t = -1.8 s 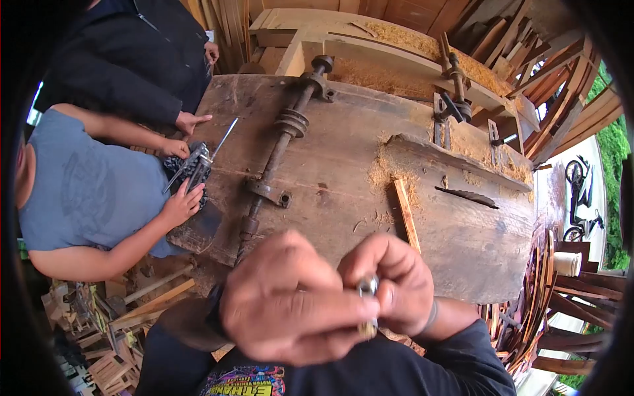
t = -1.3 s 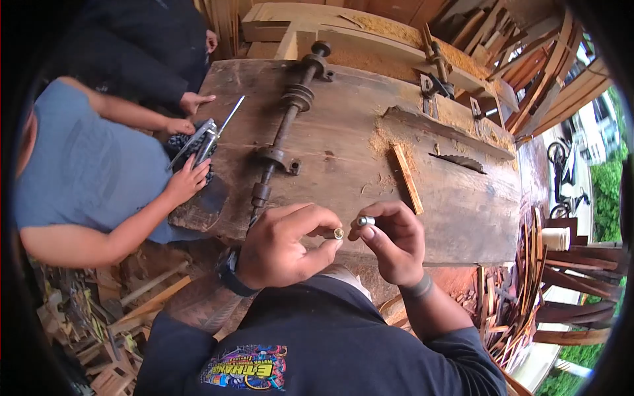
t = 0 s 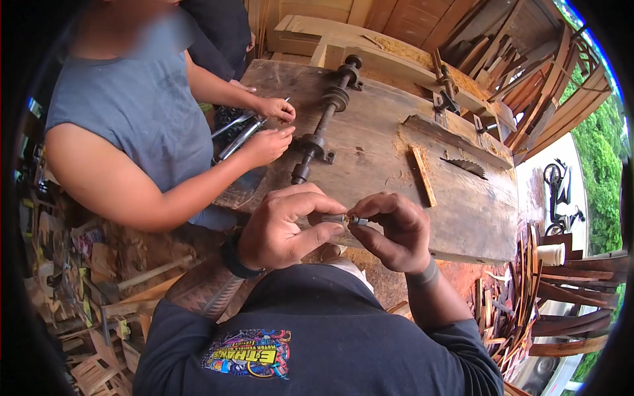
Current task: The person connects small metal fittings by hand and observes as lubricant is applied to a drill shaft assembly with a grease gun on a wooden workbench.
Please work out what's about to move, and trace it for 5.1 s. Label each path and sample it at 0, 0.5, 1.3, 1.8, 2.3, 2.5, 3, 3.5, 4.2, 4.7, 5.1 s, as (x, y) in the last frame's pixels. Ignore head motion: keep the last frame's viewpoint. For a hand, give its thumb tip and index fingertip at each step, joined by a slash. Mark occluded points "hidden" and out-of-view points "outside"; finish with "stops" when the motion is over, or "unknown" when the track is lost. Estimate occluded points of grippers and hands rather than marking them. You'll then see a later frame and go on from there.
small metal sleeve with brass insert: (335, 218) (357, 233) (427, 354) (372, 244) (418, 212) (423, 214) (454, 195) (480, 193) (482, 191) stops
small silver hex fitting: (359, 220) (380, 237) (467, 262) hidden hidden hidden hidden hidden hidden hidden hidden
left hand: (336, 230)/(339, 212) (360, 244)/(364, 226) (419, 367)/(442, 334) (377, 250)/(374, 244) (423, 216)/(418, 212) (427, 217)/(423, 213) (458, 198)/(453, 193) (488, 201)/(477, 190) (487, 200)/(480, 187) stops
right hand: (357, 232)/(361, 216) (379, 244)/(383, 230) (470, 271)/(476, 259) (425, 232)/(424, 231) (408, 188)/(404, 185) (393, 181)/(391, 178) (464, 182)/(462, 179) (492, 195)/(489, 175) (492, 188)/(489, 168) (494, 188)/(491, 167) (496, 191)/(495, 172)

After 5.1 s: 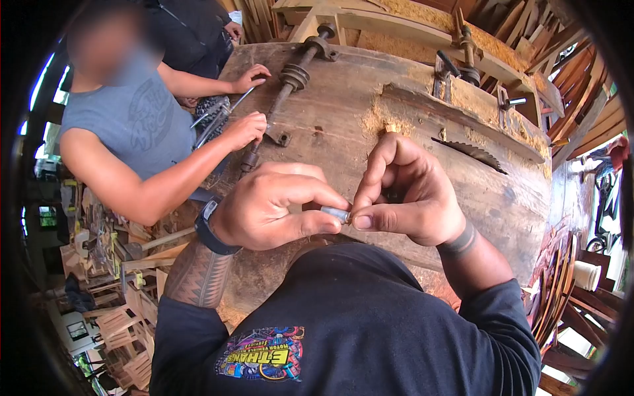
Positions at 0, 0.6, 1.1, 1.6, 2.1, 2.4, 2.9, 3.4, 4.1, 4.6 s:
small metal sleeve with brass insert: (336, 214) (338, 188) (343, 188) (347, 187) (333, 151) (333, 138) (349, 136) (364, 141) (349, 141) (348, 143)
small silver hex fitting: hidden hidden hidden hidden hidden (374, 161) (371, 136) (387, 140) (369, 138) (364, 142)
left hand: (337, 233)/(337, 209) (339, 199)/(338, 184) (348, 205)/(343, 189) (349, 201)/(346, 184) (335, 158)/(341, 148) (324, 141)/(336, 137) (342, 138)/(354, 135) (357, 149)/(365, 136) (348, 150)/(350, 133) (347, 152)/(350, 137)
right hand: (363, 219)/(372, 180) (364, 204)/(370, 188) (364, 201)/(367, 189) (368, 194)/(373, 193) (372, 176)/(376, 176) (374, 160)/(371, 153) (373, 146)/(368, 135) (386, 151)/(394, 139) (374, 147)/(374, 131) (369, 152)/(370, 137)

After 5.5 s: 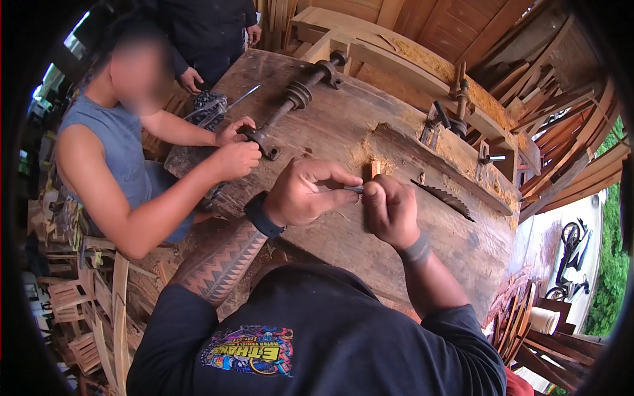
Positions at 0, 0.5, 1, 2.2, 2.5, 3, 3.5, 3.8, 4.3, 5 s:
small metal sleeve with brass insert: (354, 189) (346, 195) (322, 193) (323, 195) (322, 195) (323, 201) (314, 198) (308, 197) (298, 194) (300, 192)
small silver hex fitting: (364, 190) (354, 198) (331, 197) hidden hidden hidden hidden hidden (299, 201) (297, 195)
left hand: (350, 196)/(356, 184) (342, 202)/(347, 192) (317, 177)/(322, 197) (320, 184)/(318, 196) (322, 183)/(319, 195) (321, 189)/(319, 198) (318, 186)/(316, 196) (316, 189)/(315, 199) (286, 180)/(291, 205) (232, 120)/(226, 123)
right hand: (361, 191)/(365, 190) (347, 200)/(357, 200) (329, 203)/(335, 195) (325, 196)/(331, 204) (323, 197)/(328, 216) (317, 208)/(331, 201) (318, 203)/(324, 202) (315, 202)/(320, 207) (301, 204)/(306, 195) (293, 192)/(297, 194)

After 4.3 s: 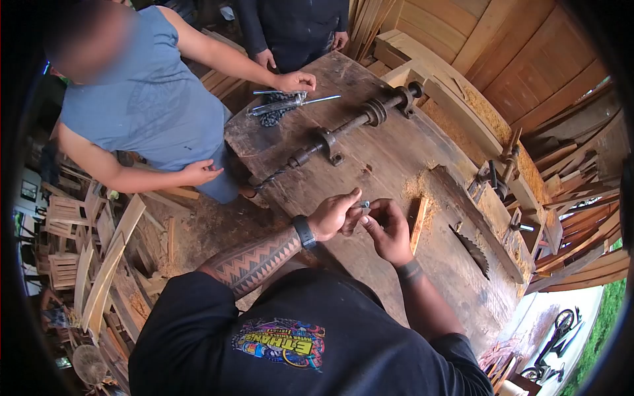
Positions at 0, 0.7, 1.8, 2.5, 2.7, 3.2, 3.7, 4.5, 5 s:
small metal sleeve with brass insert: (365, 207) (356, 203) (338, 105) (333, 107) hidden hidden hidden hidden (330, 113)
small silver hex fitting: (364, 213) (353, 205) (333, 104) (329, 107) (326, 112) stops
silver lever grease gun: (275, 106) (267, 91) (261, 82) (256, 86) (255, 87) (258, 88) (261, 89) stops
left hand: (358, 190)/(354, 214) (311, 114)/(303, 114) (317, 107)/(318, 106) (315, 112)/(316, 111) (314, 112)/(315, 111) (315, 111)/(315, 111) (315, 113)/(316, 113) (321, 112)/(324, 106) (323, 114)/(325, 107)
right hand: (364, 216)/(371, 210) (351, 202)/(353, 205) (335, 109)/(337, 102) (327, 105)/(332, 110) (327, 110)/(335, 117) (325, 113)/(333, 114) (329, 103)/(332, 115) (334, 109)/(338, 121) (328, 111)/(332, 117)

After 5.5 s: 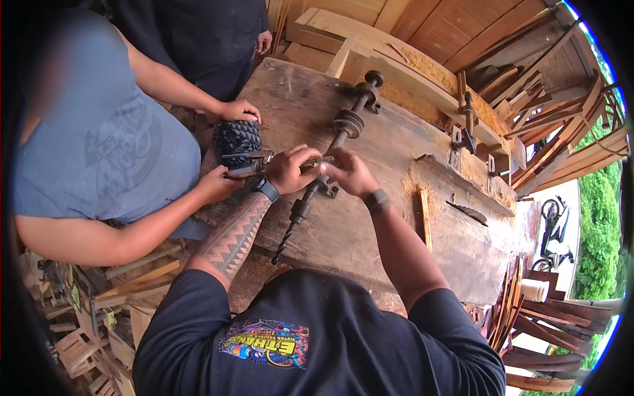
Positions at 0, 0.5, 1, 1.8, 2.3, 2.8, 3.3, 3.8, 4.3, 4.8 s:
silver lever grease gun: (246, 170) (250, 176) (284, 229) stops
left hand: (322, 169)/(319, 153) (319, 174)/(318, 149) (350, 294)/(350, 283) (297, 336)/(292, 336) (283, 321)/(281, 323) (293, 329)/(291, 332) stops
right hand: (319, 168)/(325, 159) (357, 253)/(360, 250) (379, 280)/(379, 274) (365, 301)/(367, 292) (370, 298)/(372, 291) (368, 301)/(370, 294) (369, 300)/(371, 292) (370, 298)/(373, 288) (367, 293)/(369, 284) (365, 293)/(366, 281)

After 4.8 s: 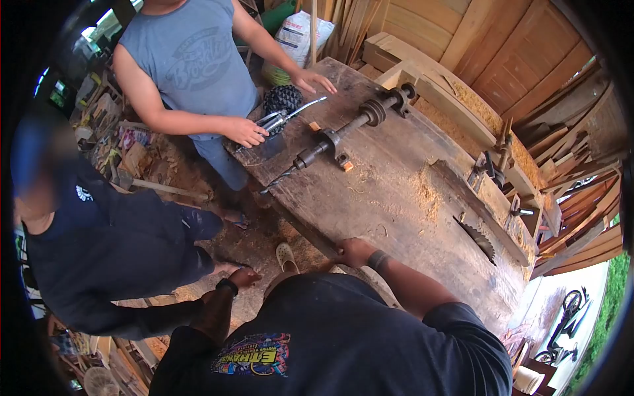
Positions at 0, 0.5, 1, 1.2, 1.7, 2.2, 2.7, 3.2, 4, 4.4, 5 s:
left hand: (261, 277)/(256, 283) (262, 278)/(258, 282) (265, 275)/(260, 280) (266, 275)/(260, 279) (305, 221)/(327, 246) (321, 242)/(314, 253) (268, 274)/(261, 279) (271, 277)/(267, 280) stops
right hand: (334, 262)/(341, 254) (333, 261)/(342, 253) (334, 261)/(341, 253) (334, 261)/(341, 253) (333, 261)/(341, 253) (334, 261)/(333, 249) stops

